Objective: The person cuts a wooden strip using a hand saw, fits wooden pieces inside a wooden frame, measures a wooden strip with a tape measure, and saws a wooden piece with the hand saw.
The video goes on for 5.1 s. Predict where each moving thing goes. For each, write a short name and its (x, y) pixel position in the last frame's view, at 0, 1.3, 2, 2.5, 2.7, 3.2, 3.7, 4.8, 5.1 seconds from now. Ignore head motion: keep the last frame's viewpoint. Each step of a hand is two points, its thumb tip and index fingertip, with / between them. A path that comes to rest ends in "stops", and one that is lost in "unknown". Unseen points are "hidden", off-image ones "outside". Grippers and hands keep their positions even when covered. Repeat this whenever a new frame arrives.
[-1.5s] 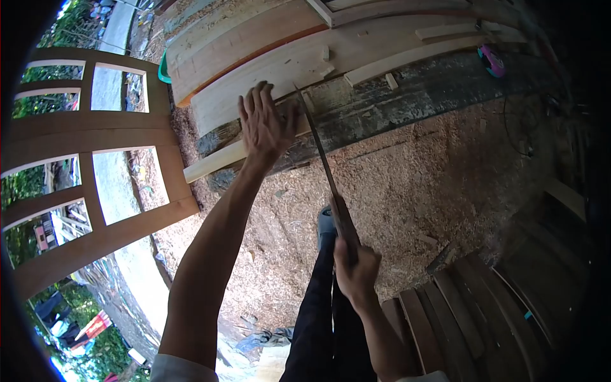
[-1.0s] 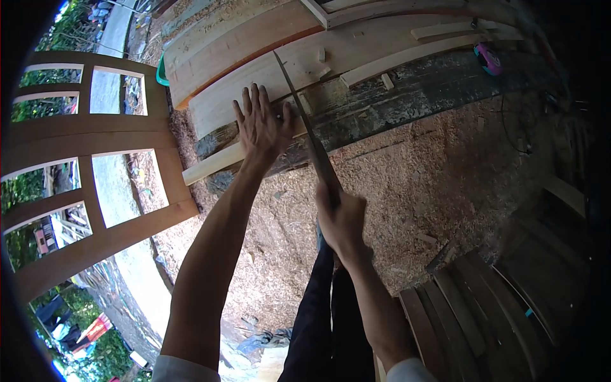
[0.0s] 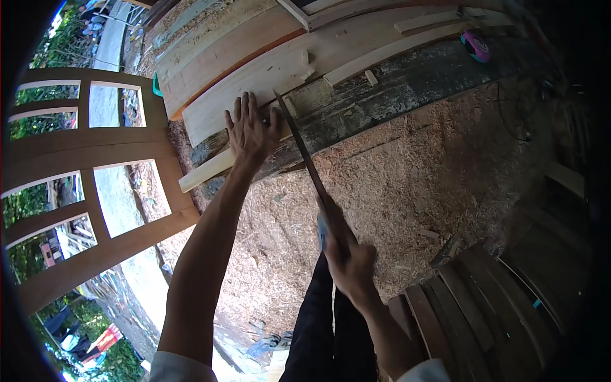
hand saw with wooden handle: (323, 194) (322, 167) (299, 139) (301, 143) (329, 196) (328, 195) (321, 185) (320, 183) (314, 175)
right hand: (329, 236)/(332, 234) (330, 220)/(337, 242) (315, 180)/(322, 211) (314, 189)/(321, 221) (334, 238)/(345, 260) (337, 243)/(343, 263) (328, 229)/(339, 251) (331, 226)/(336, 247) (318, 224)/(323, 231)

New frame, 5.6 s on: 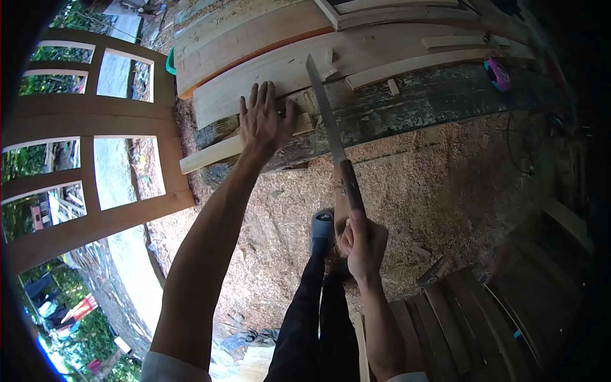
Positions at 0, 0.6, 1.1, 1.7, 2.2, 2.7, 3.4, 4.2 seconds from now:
hand saw with wooden handle: (345, 162) (326, 169) (318, 141) (325, 178) (311, 135) (328, 208) (333, 186) (336, 144)
right hand: (357, 208)/(349, 238) (329, 219)/(333, 248) (327, 185)/(333, 216) (333, 219)/(331, 248) (314, 179)/(320, 214) (329, 248)/(329, 268) (337, 230)/(336, 255) (343, 192)/(346, 229)

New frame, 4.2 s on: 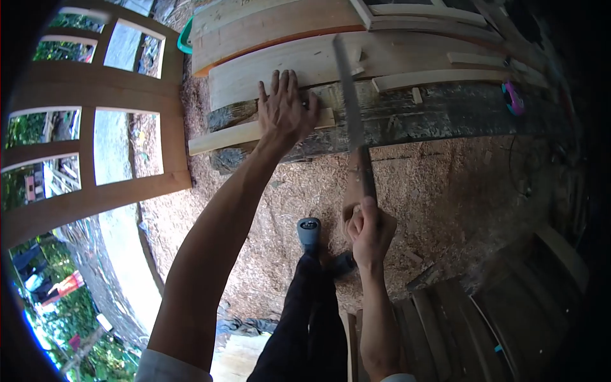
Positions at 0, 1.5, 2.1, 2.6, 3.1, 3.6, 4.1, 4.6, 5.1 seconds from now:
hand saw with wooden handle: (362, 145) (345, 147) (347, 195) (341, 156) (342, 146) (341, 148) (341, 147) (346, 202) (353, 207)
right hand: (364, 193)/(361, 230) (351, 190)/(353, 225) (346, 239)/(343, 260) (342, 205)/(340, 231) (340, 207)/(341, 235) (340, 194)/(340, 221) (338, 194)/(336, 222) (341, 237)/(342, 260) (355, 256)/(346, 275)

